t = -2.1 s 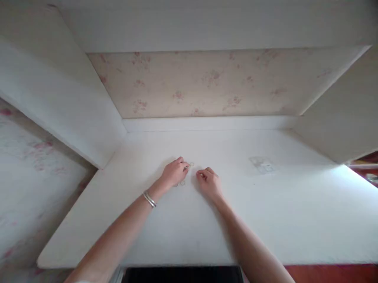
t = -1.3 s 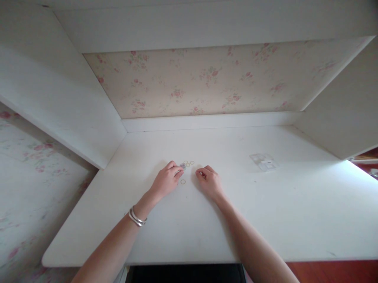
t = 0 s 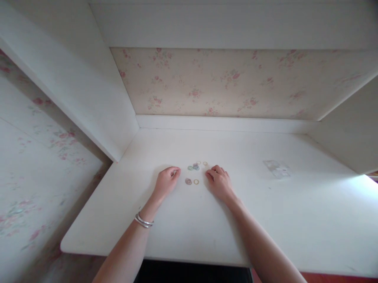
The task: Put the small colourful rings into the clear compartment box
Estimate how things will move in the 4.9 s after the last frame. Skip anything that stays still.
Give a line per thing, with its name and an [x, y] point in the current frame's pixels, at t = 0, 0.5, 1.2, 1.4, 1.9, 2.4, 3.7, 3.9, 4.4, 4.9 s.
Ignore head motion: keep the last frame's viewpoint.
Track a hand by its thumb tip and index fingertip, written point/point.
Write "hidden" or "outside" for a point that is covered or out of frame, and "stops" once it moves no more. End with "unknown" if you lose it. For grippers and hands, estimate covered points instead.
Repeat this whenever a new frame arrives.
small yellow ring: [207, 171] [195, 181] [197, 183] hidden hidden hidden hidden hidden hidden hidden
small yellow ring: [198, 163] [198, 163] [198, 163] [198, 163] [199, 163] [197, 180] [196, 181] hidden hidden hidden
small yellow ring: [205, 164] [205, 164] [205, 164] [205, 164] [205, 164] [205, 164] [209, 165] [208, 170] [196, 181] [195, 181]
left hand: [180, 170]/[181, 170] [180, 171]/[183, 172] [190, 167]/[192, 168] [200, 163]/[200, 164] [199, 163]/[200, 165] [199, 174]/[200, 176] [179, 170]/[181, 171] stops
right hand: [208, 174]/[205, 175] [200, 181]/[197, 182] [216, 169]/[212, 171] [220, 167]/[216, 168] [220, 166]/[216, 168] [219, 167]/[215, 169] [208, 171]/[205, 170] [210, 172]/[207, 174] [199, 182]/[196, 183] [198, 183]/[194, 184]

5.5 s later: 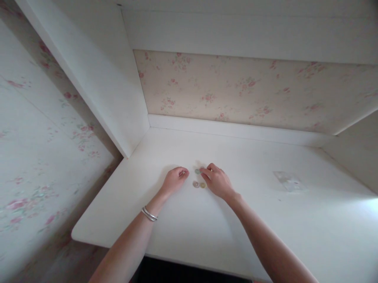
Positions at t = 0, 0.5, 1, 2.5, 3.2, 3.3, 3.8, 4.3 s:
small green ring: [202, 171] [199, 170] [211, 186] [211, 186] [211, 186] [211, 186] [211, 186] hidden
small green ring: [197, 171] [197, 171] [197, 171] [201, 172] [213, 186] [213, 186] [212, 186] hidden
left hand: [189, 172]/[190, 174] [188, 172]/[189, 173] [188, 173]/[189, 173] [201, 172]/[202, 172] [215, 187]/[212, 191] [214, 188]/[213, 192] [186, 171]/[185, 171] [184, 174]/[184, 174]
right hand: [204, 174]/[200, 171] [201, 171]/[198, 172] [216, 188]/[212, 186] [227, 184]/[221, 181] [228, 184]/[222, 181] [227, 184]/[221, 181] [221, 182]/[216, 181] [201, 172]/[200, 175]

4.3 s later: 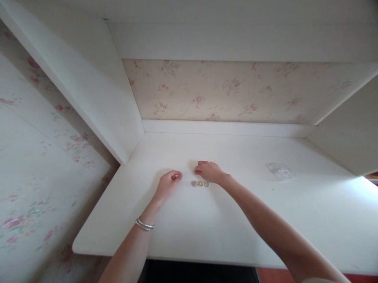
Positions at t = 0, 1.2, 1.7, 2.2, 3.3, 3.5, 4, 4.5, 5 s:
small green ring: [196, 171] [206, 184] [207, 184] hidden hidden hidden hidden hidden hidden
small purple ring: hidden [201, 169] [201, 169] [201, 169] [202, 169] [204, 167] [214, 185] stops
left hand: [181, 175]/[182, 175] [184, 177]/[184, 177] [184, 176]/[184, 178] [183, 177]/[184, 178] [184, 177]/[185, 177] [184, 176]/[185, 178] [184, 176]/[184, 177] [194, 173]/[193, 174] [203, 169]/[203, 171]
right hand: [198, 171]/[197, 174] [210, 182]/[210, 184] [212, 177]/[210, 179] [205, 170]/[202, 170] [203, 168]/[202, 171] [206, 166]/[204, 168] [218, 186]/[213, 185] [223, 182]/[218, 183] [226, 181]/[220, 180]

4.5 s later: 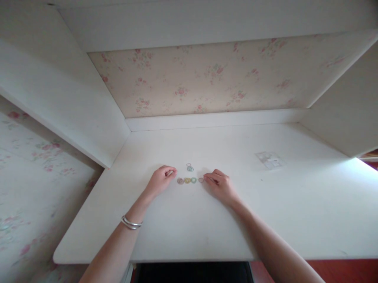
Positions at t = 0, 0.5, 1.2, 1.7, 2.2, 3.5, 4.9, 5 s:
small purple ring: [188, 165] [189, 165] [195, 172] [202, 179] [200, 181] hidden hidden hidden
left hand: [176, 171]/[177, 171] [189, 165]/[189, 167] [194, 173]/[195, 174] [201, 178]/[201, 180] [169, 171]/[170, 171] [169, 173]/[171, 174] [189, 169]/[190, 171] [189, 168]/[191, 170]

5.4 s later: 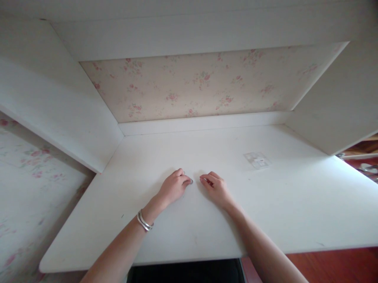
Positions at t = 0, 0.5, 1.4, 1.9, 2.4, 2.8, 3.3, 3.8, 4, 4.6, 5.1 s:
small blue ring: hidden hidden [180, 171] [182, 170] [179, 172] [186, 173] [189, 181] [189, 182] [188, 182] [189, 182] hidden
left hand: [190, 181]/[192, 183] [184, 176]/[186, 176] [160, 175]/[163, 176] [160, 176]/[163, 177] [161, 177]/[164, 176] [161, 177]/[164, 176] [160, 177]/[164, 177] [160, 176]/[163, 177] [160, 177]/[163, 177] [169, 177]/[172, 177] [185, 174]/[186, 177]
right hand: [203, 179]/[200, 180] [203, 179]/[200, 181] [178, 172]/[178, 174] [181, 168]/[181, 172] [178, 174]/[178, 175] [187, 173]/[186, 176] [190, 182]/[190, 185] [190, 184]/[190, 186] [190, 183]/[190, 186] [202, 175]/[200, 177] [205, 174]/[202, 175]

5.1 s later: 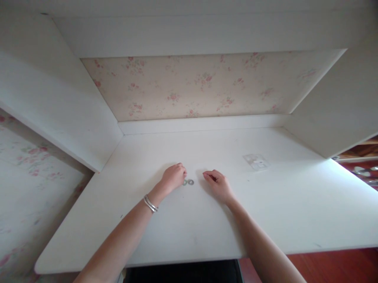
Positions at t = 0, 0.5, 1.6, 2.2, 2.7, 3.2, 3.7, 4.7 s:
clear compartment box: [256, 162] [256, 162] [256, 162] [251, 161] [163, 172] [160, 173] [160, 169] [177, 163]
clear plastic lid: [256, 160] [256, 160] [256, 160] [251, 160] [163, 170] [161, 171] [214, 161] [233, 169]
small blue ring: [184, 174] [191, 181] [188, 181] hidden hidden hidden hidden hidden
left hand: [185, 174]/[186, 178] [190, 180]/[192, 183] [160, 174]/[161, 174] [159, 175]/[161, 176] [170, 184]/[160, 164] [167, 182]/[160, 164] [165, 177]/[156, 162] [177, 172]/[173, 158]
right hand: [206, 174]/[202, 176] [206, 174]/[203, 176] [234, 160]/[236, 157] [239, 157]/[247, 150] [162, 170]/[168, 159] [162, 170]/[165, 161] [219, 157]/[214, 159] [242, 168]/[239, 170]

